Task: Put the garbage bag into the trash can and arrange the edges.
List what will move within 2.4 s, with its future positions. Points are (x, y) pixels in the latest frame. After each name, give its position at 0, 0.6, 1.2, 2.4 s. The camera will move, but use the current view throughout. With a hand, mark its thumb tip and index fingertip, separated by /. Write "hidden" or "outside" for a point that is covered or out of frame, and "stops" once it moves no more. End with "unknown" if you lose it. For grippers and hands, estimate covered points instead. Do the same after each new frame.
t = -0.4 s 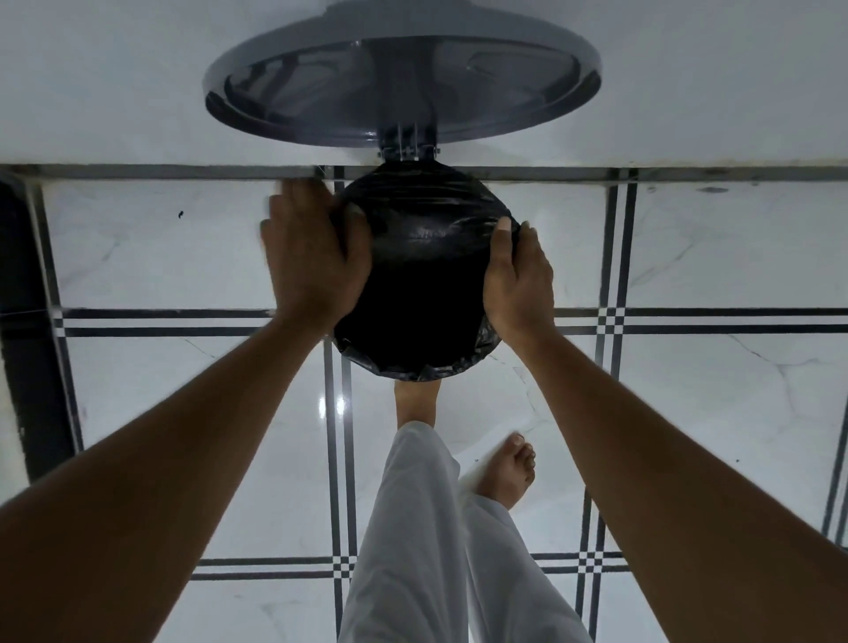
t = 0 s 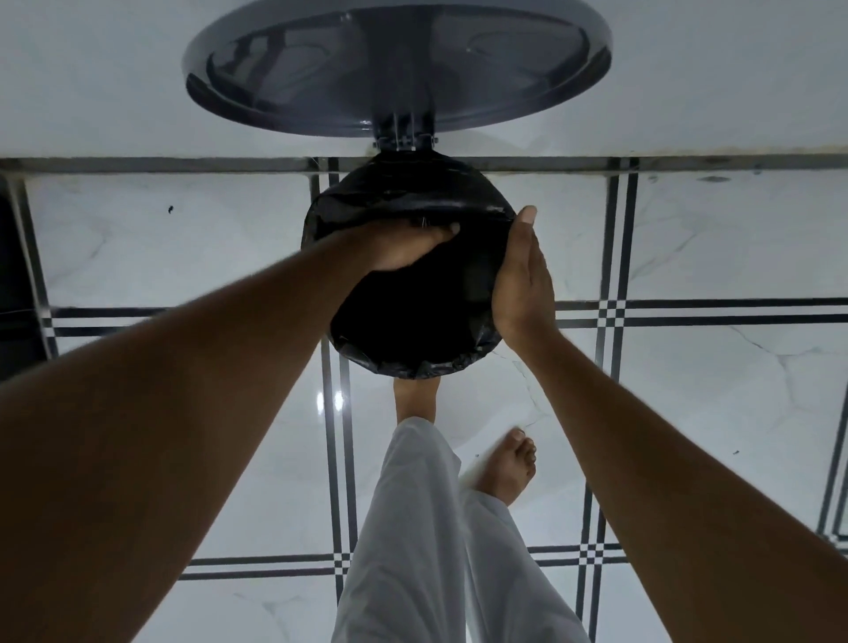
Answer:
gray trash can lid: (398, 64) (398, 64) (398, 64) (412, 279)
left hand: (459, 224)/(432, 217) (352, 215)/(330, 201) (351, 273)/(364, 285) (388, 427)/(374, 373)
right hand: (534, 205)/(504, 206) (481, 217)/(511, 194) (497, 254)/(488, 280) (457, 389)/(470, 356)

